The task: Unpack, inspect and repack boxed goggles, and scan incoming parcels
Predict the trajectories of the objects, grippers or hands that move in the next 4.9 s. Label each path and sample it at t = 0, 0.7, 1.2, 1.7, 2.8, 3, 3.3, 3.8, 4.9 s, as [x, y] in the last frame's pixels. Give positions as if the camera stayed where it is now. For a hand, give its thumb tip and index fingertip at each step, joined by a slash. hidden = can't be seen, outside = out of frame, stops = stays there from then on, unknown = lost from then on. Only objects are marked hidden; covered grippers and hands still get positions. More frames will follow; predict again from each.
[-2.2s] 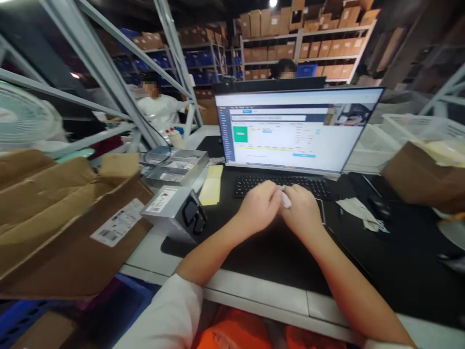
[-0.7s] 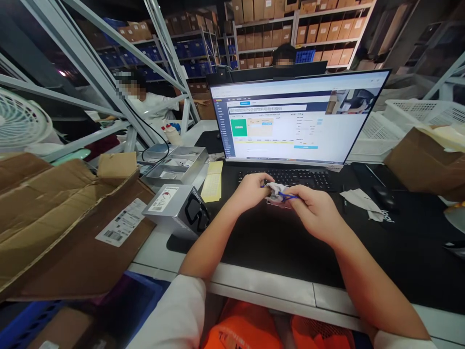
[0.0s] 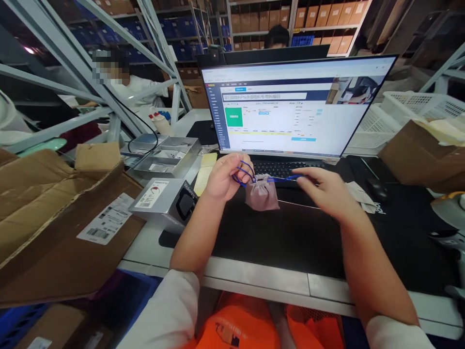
gray drawstring pouch: [262, 194] [334, 195] [351, 174] [368, 153] [259, 233] [260, 235] [260, 243] [264, 238] [269, 238]
black goggles case: hidden [291, 190] [297, 192] [281, 207] [259, 227] [260, 227] [262, 235] [267, 241] [270, 239]
left hand: [245, 154]/[232, 177] [288, 179]/[282, 185] [288, 187]/[281, 189] [261, 220]/[249, 226] [253, 247]/[249, 230] [250, 242]/[252, 226] [240, 255]/[242, 247] [254, 267]/[251, 253] [258, 261]/[258, 255]
right hand: [297, 180]/[291, 170] [349, 163]/[348, 155] unknown

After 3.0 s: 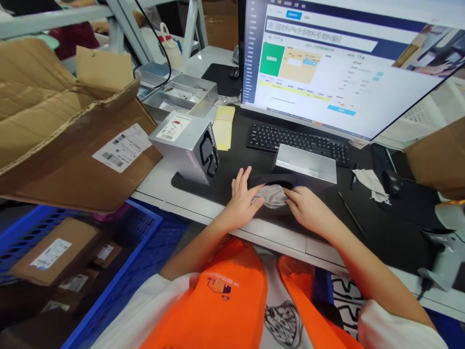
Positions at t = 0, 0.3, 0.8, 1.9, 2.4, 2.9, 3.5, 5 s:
gray drawstring pouch: [272, 196] [272, 202] [275, 200] [282, 200] [280, 204] hidden hidden hidden
black goggles case: [273, 189] [275, 196] [277, 203] [283, 201] [278, 202] [285, 197] [291, 206] [290, 213]
left hand: [263, 200]/[266, 186] [253, 208]/[255, 203] [262, 221]/[260, 210] [269, 217]/[271, 211] [260, 208]/[256, 198] [272, 208]/[289, 174] [283, 218]/[303, 183] [300, 203]/[291, 211]
right hand: [287, 200]/[281, 192] [304, 202]/[299, 196] [299, 215]/[293, 195] [310, 216]/[300, 203] [313, 206]/[305, 198] [305, 206]/[298, 200] [293, 222]/[298, 184] [279, 217]/[276, 189]

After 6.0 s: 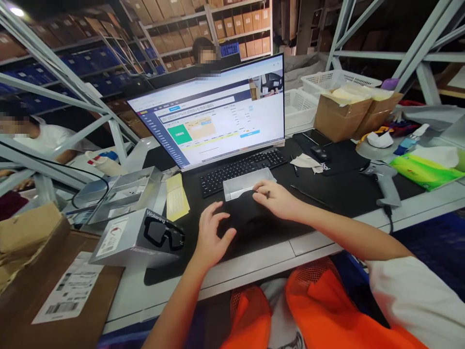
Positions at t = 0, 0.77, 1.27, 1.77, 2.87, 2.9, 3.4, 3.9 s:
black goggles case: [247, 215] [237, 218] [253, 171] [246, 173] [248, 190] [248, 190] [247, 193] [240, 176]
silver inner box tray: [247, 184] [247, 184] [247, 184] [247, 184] [250, 202] [250, 202] [247, 199] [224, 186]
silver box with goggles picture: [139, 238] [139, 238] [139, 238] [139, 238] [139, 238] [139, 238] [139, 238] [146, 207]
left hand: [236, 228]/[232, 219] [243, 233]/[231, 217] [256, 197]/[223, 163] [219, 173]/[227, 171] [240, 186]/[240, 181] [241, 190]/[241, 183] [192, 209]/[183, 197] [105, 228]/[112, 227]
right hand: [253, 195]/[261, 205] [266, 186]/[258, 218] [272, 145]/[276, 152] [260, 158]/[261, 157] [257, 178]/[251, 177] [256, 178]/[251, 176] [255, 205]/[244, 186] [244, 196]/[239, 167]

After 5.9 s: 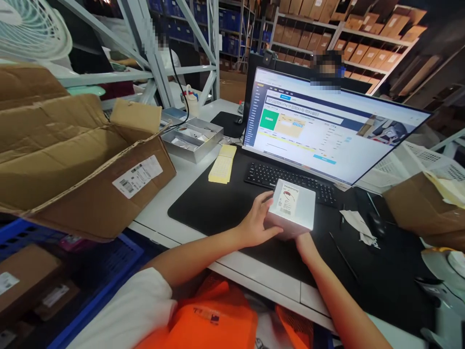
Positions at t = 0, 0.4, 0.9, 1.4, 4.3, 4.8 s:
silver box with goggles picture: [291, 208] [285, 207] [278, 208] [272, 205] [282, 213] [282, 213]
bundle of yellow sticker sheets: [222, 164] [222, 164] [226, 163] [222, 156] [229, 144] [228, 143]
gray barcode scanner: hidden hidden hidden hidden [412, 249] [398, 233]
left hand: [282, 231]/[275, 199] [247, 164]/[249, 161] [237, 158]/[229, 152] [231, 149]/[229, 145] [233, 145]/[231, 132] [232, 145]/[230, 131]
right hand: [284, 216]/[282, 206] [299, 221]/[289, 218] [292, 223]/[287, 216] [292, 223]/[288, 216] [383, 262]/[395, 267] [380, 246]/[391, 248]

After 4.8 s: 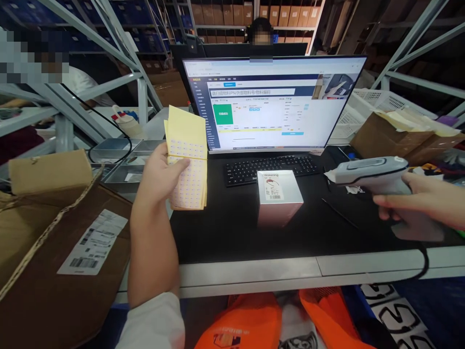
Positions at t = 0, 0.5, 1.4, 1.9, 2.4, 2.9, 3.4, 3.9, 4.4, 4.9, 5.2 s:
bundle of yellow sticker sheets: [187, 160] [213, 179] [234, 178] [236, 179] [236, 172] [230, 157] [231, 156] [229, 154] [231, 151] [200, 173] [197, 172]
gray barcode scanner: [381, 184] [389, 195] [414, 227] stops
left hand: [193, 161]/[184, 146] [209, 179]/[209, 156] [237, 188]/[241, 175] [243, 179]/[242, 163] [238, 178]/[240, 163] [238, 178]/[234, 161] [236, 178]/[233, 159] [232, 177]/[228, 155] [233, 174]/[225, 152] [198, 162]/[199, 153] [196, 163]/[195, 156]

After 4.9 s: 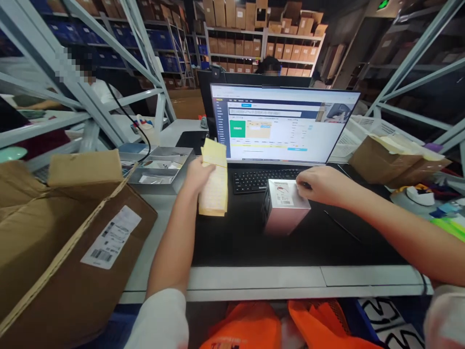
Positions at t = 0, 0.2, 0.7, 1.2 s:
bundle of yellow sticker sheets: [214, 178] [209, 178] [207, 185] [207, 188]
left hand: [214, 168]/[214, 160] [209, 169]/[208, 163] [208, 174]/[207, 169] [208, 179]/[204, 176]
right hand: [300, 184]/[299, 188] [303, 195]/[304, 200] [302, 211]/[294, 196] [299, 213]/[296, 193]

